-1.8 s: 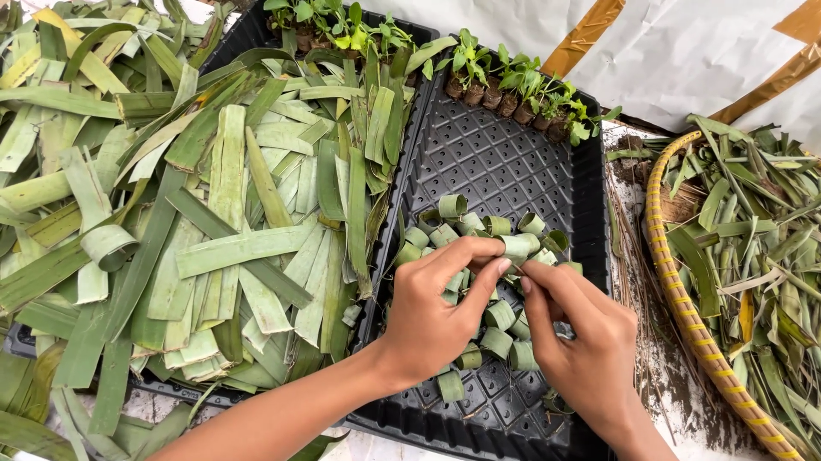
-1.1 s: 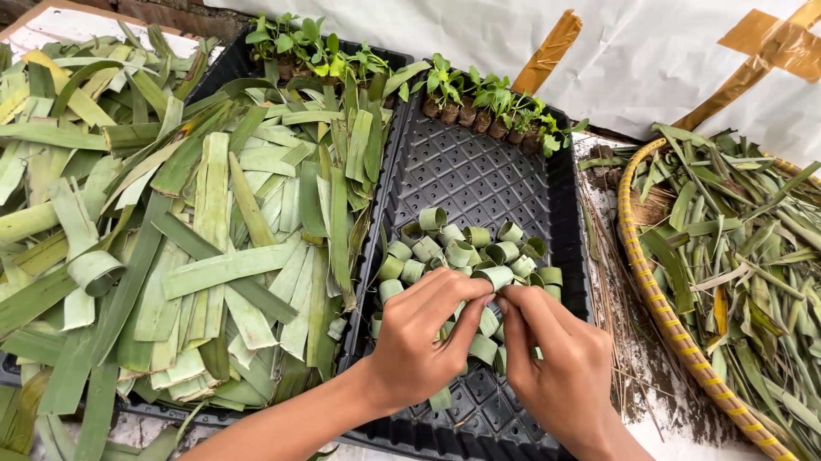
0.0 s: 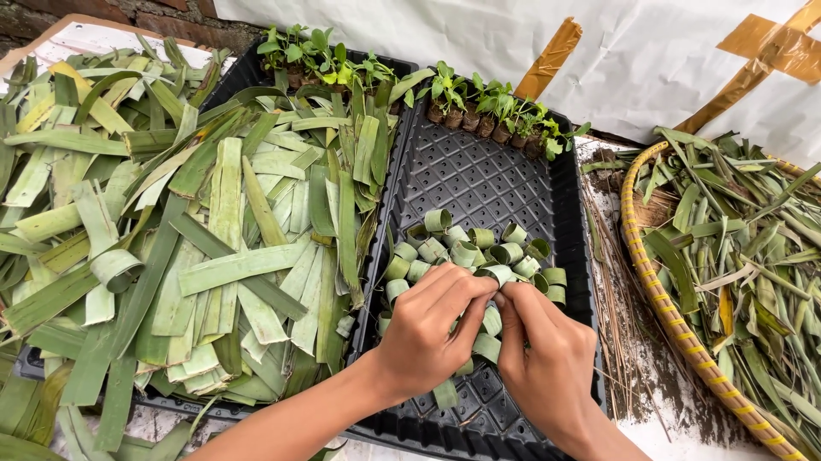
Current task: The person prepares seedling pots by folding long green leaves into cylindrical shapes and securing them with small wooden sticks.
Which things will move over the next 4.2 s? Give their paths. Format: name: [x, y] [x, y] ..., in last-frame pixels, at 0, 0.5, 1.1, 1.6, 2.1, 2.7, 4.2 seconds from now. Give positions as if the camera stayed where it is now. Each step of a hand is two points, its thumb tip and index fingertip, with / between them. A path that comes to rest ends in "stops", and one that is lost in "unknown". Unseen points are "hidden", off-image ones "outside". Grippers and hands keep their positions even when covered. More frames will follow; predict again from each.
thin wooden stick: hidden hidden [508, 273] [500, 279] [500, 284] [499, 290] [508, 269]
left hand: [486, 291]/[495, 293] [485, 287]/[493, 290] [483, 261]/[494, 261] [487, 265]/[492, 276] [488, 272]/[490, 271] [493, 281]/[498, 289] [491, 277]/[494, 283]
right hand: [508, 296]/[500, 302] [507, 294]/[497, 299] [518, 278]/[508, 280] [509, 283]/[505, 287] [504, 280]/[500, 285] [498, 296]/[509, 306] [504, 282]/[511, 290]

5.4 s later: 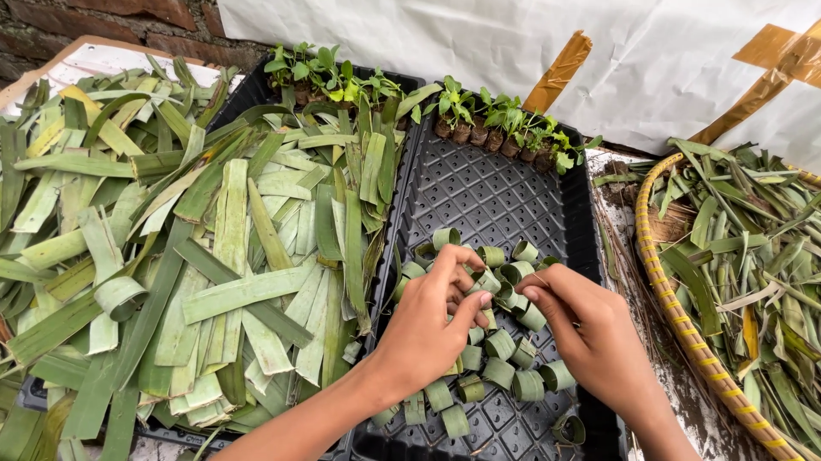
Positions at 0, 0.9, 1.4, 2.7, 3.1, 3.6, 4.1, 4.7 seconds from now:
thin wooden stick: [523, 287] [555, 314] [577, 334] [579, 328] [491, 344] [518, 345] [532, 340] [547, 335]
dark green leaf strip: [328, 224] [328, 224] [328, 224] [322, 201] [319, 199] [491, 299] [534, 336] [512, 298]
left hand: [487, 297]/[484, 273] [464, 306]/[480, 303] [276, 290]/[301, 274] [274, 305]/[297, 291] [244, 257]/[272, 218] [480, 305]/[481, 314] [532, 314]/[542, 309] [502, 303]/[515, 294]
right hand: [530, 293]/[523, 298] [512, 333]/[511, 315] [366, 267]/[364, 265] [320, 232]/[332, 233] [335, 209]/[345, 218] [520, 272]/[529, 274] [553, 304]/[539, 284] [532, 305]/[530, 285]

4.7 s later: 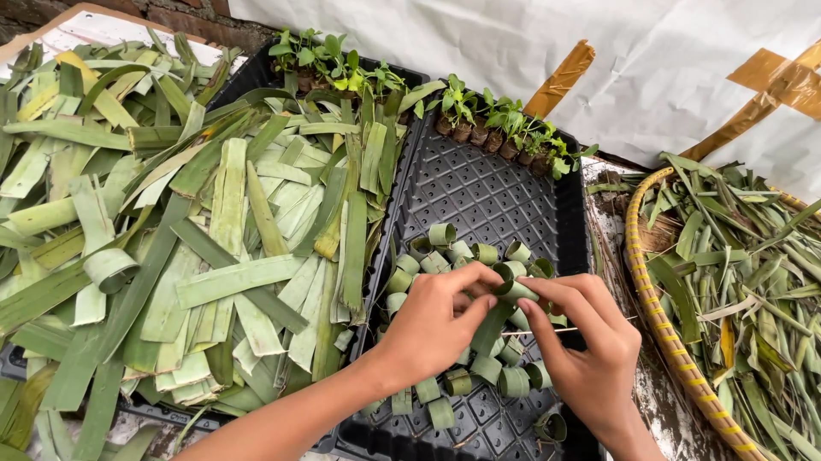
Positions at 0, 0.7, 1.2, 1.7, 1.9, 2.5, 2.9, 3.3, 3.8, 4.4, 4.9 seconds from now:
thin wooden stick: [539, 332] [536, 332] [516, 333] [516, 334] [531, 331] [496, 303] [503, 288] [508, 298] [506, 301] [541, 314] [574, 327]
dark green leaf strip: [505, 295] [496, 291] [513, 285] [518, 287] [495, 264] [495, 270] [495, 267] [502, 276] [505, 282] [508, 284] [498, 292]
left hand: [496, 299]/[508, 291] [487, 286]/[495, 269] [493, 281]/[500, 268] [508, 302]/[513, 291] [487, 276]/[492, 271] [490, 278]/[492, 271] [489, 279]/[489, 272] [493, 289]/[492, 283] [493, 295]/[492, 287] [493, 283]/[506, 288] [492, 279]/[499, 297]
right hand: [526, 301]/[525, 282] [491, 321]/[504, 294] [520, 305]/[524, 306] [522, 307]/[523, 305] [503, 324]/[513, 306] [509, 311]/[499, 304] [517, 296]/[507, 298] [517, 308]/[510, 316] [514, 310]/[511, 329] [517, 303]/[517, 310] [521, 311]/[516, 302]

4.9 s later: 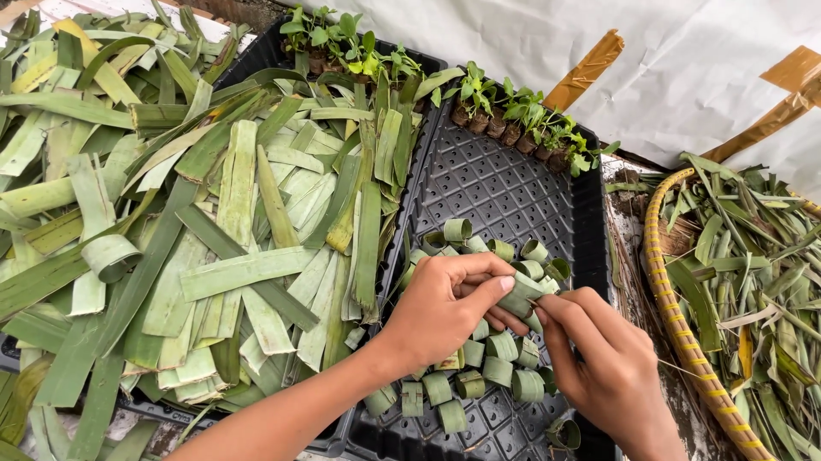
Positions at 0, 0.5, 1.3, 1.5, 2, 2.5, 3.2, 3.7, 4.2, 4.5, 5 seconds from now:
thin wooden stick: [603, 334] [541, 302] [601, 338] [596, 333] [524, 297] hidden hidden hidden hidden hidden [575, 289]
dark green leaf strip: [522, 295] [516, 288] [517, 284] [515, 285] [513, 287] [519, 281] [523, 284] [531, 302] [530, 299] [511, 275] [520, 287]
left hand: [517, 280]/[523, 299] [509, 275]/[511, 298] [505, 281]/[512, 288] [504, 279]/[506, 292] [504, 277]/[506, 297] [507, 288]/[519, 276] [518, 296]/[518, 299] [530, 320]/[521, 332] [528, 305]/[534, 311] [512, 279]/[508, 294] [520, 297]/[519, 279]
right hand: [546, 315]/[541, 305] [533, 308]/[534, 299] [542, 299]/[533, 300] [541, 300]/[535, 299] [535, 304]/[527, 310] [533, 298]/[527, 308] [530, 305]/[532, 318] [540, 316]/[547, 341] [537, 312]/[553, 317] [544, 300]/[547, 300] [535, 301]/[532, 300]

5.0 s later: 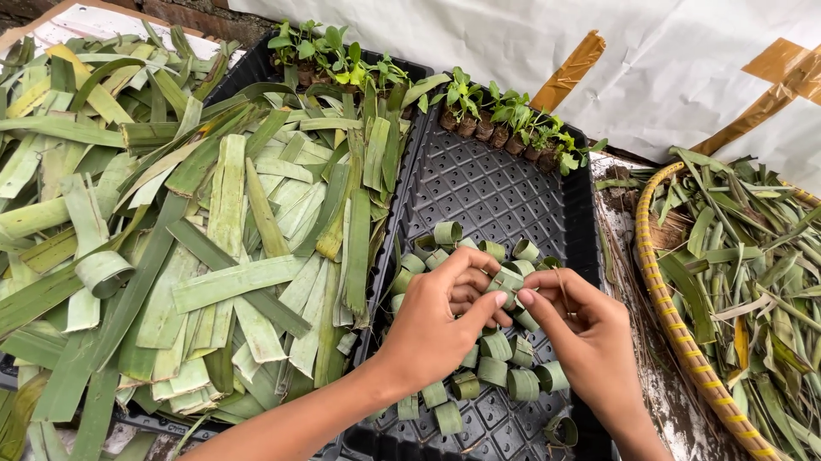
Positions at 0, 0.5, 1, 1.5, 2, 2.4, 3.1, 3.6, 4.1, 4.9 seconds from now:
thin wooden stick: [561, 284] [560, 289] [521, 286] [511, 283] [522, 285] [522, 289] [522, 300] [543, 316] [541, 314] [529, 295]
long green leaf strip: [358, 251] [358, 251] [358, 251] [358, 251] [358, 251] [358, 251] [362, 231] [381, 246] [384, 273] [488, 326]
narrow green leaf strip: hidden hidden hidden hidden hidden hidden [346, 229] [366, 230] [347, 249] [347, 249]
left hand: [505, 294]/[504, 276] [481, 278]/[488, 271] [485, 283]/[493, 280] [487, 286]/[496, 289] [482, 286]/[493, 286] [410, 277]/[427, 281] [335, 290]/[347, 262] [341, 278]/[343, 270] [370, 295]/[373, 257] [488, 322]/[491, 307]
right hand: [522, 298]/[519, 297] [525, 299]/[525, 302] [538, 296]/[538, 310] [535, 294]/[526, 293] [529, 297]/[527, 288] [450, 286]/[442, 273] [368, 236]/[371, 197] [384, 247]/[396, 240] [392, 272]/[395, 252] [507, 312]/[497, 305]

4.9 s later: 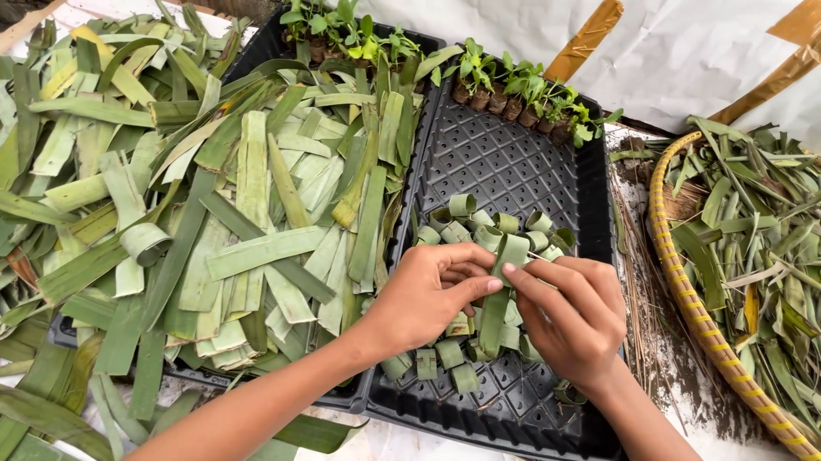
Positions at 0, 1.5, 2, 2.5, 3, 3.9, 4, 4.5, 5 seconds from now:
thin wooden stick: [541, 259] [561, 263] [607, 286] [564, 267] [533, 254] hidden hidden hidden hidden
long green leaf strip: [502, 288] [490, 265] [506, 268] [518, 261] [494, 250] [490, 256] [497, 261] [500, 266] [486, 251]
left hand: [502, 285]/[504, 273] [488, 255]/[497, 247] [498, 270]/[508, 263] [512, 278]/[515, 261] [481, 258]/[490, 257] [485, 260]/[488, 261] [493, 266]/[493, 266] [497, 269]/[497, 273] [483, 257]/[485, 261]
right hand: [520, 275]/[510, 268] [483, 316]/[498, 292] [512, 277]/[514, 279] [520, 274]/[525, 279] [535, 270]/[543, 254] [520, 279]/[522, 253] [509, 286]/[512, 277] [515, 281]/[520, 292] [616, 237]/[616, 261]

